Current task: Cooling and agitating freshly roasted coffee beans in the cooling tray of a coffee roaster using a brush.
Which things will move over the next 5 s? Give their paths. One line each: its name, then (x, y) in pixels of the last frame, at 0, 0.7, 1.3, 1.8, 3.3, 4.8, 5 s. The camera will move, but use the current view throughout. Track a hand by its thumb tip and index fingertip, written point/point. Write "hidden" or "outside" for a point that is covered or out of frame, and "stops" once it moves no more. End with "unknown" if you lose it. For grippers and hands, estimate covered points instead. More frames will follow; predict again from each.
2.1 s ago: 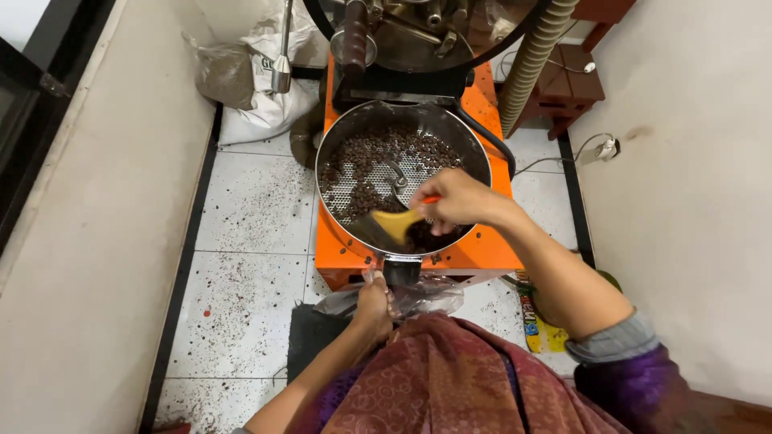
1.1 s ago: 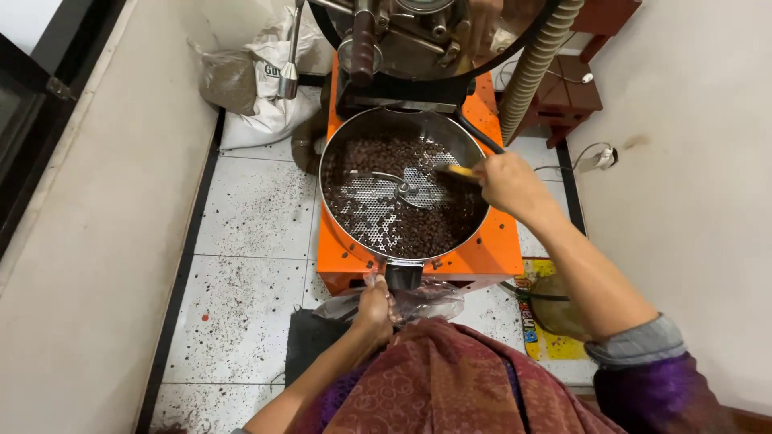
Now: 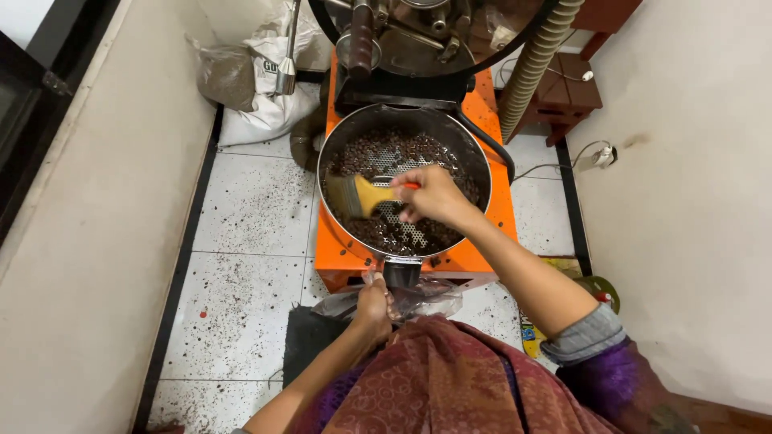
yellow brush with red handle tip: (368, 195) (432, 155) (453, 217) (378, 162) (460, 151) (379, 198) (415, 220)
right hand: (399, 192)/(393, 188) (465, 163)/(454, 155) (469, 208)/(469, 212) (413, 163)/(409, 157) (481, 163)/(478, 150) (400, 192)/(392, 192) (440, 209)/(433, 211)

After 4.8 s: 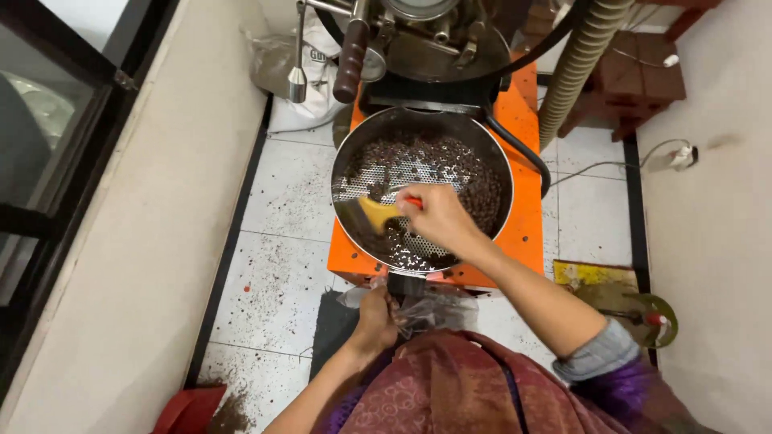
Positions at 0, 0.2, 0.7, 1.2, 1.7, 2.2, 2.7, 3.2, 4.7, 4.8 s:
yellow brush with red handle tip: (379, 213) (412, 239) (446, 154) (470, 189) (447, 219) (603, 288) (483, 324) (502, 297) (585, 266) (605, 236)
left hand: (379, 285)/(386, 299) (380, 285)/(386, 298) (383, 285)/(387, 297) (383, 286)/(386, 297) (384, 288)/(386, 300) (387, 289)/(385, 304) (383, 288)/(384, 303) (383, 291)/(383, 306) (383, 298)/(383, 311) (383, 300)/(382, 309)
right hand: (401, 209)/(393, 208) (438, 230)/(432, 231) (474, 173)/(465, 162) (493, 200)/(492, 206) (487, 224)/(488, 207) (639, 235)/(634, 240) (451, 299)/(456, 300) (461, 277)/(463, 277) (590, 267)/(590, 253) (633, 246)/(627, 223)

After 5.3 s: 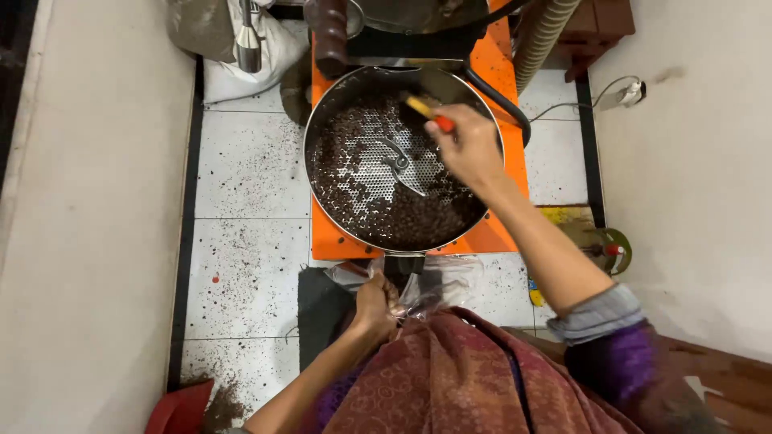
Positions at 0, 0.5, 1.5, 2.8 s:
yellow brush with red handle tip: (422, 110) (353, 156) (432, 216) (468, 104)
right hand: (426, 126)/(430, 116) (380, 144)/(374, 132) (447, 199)/(438, 196) (482, 126)/(479, 110)

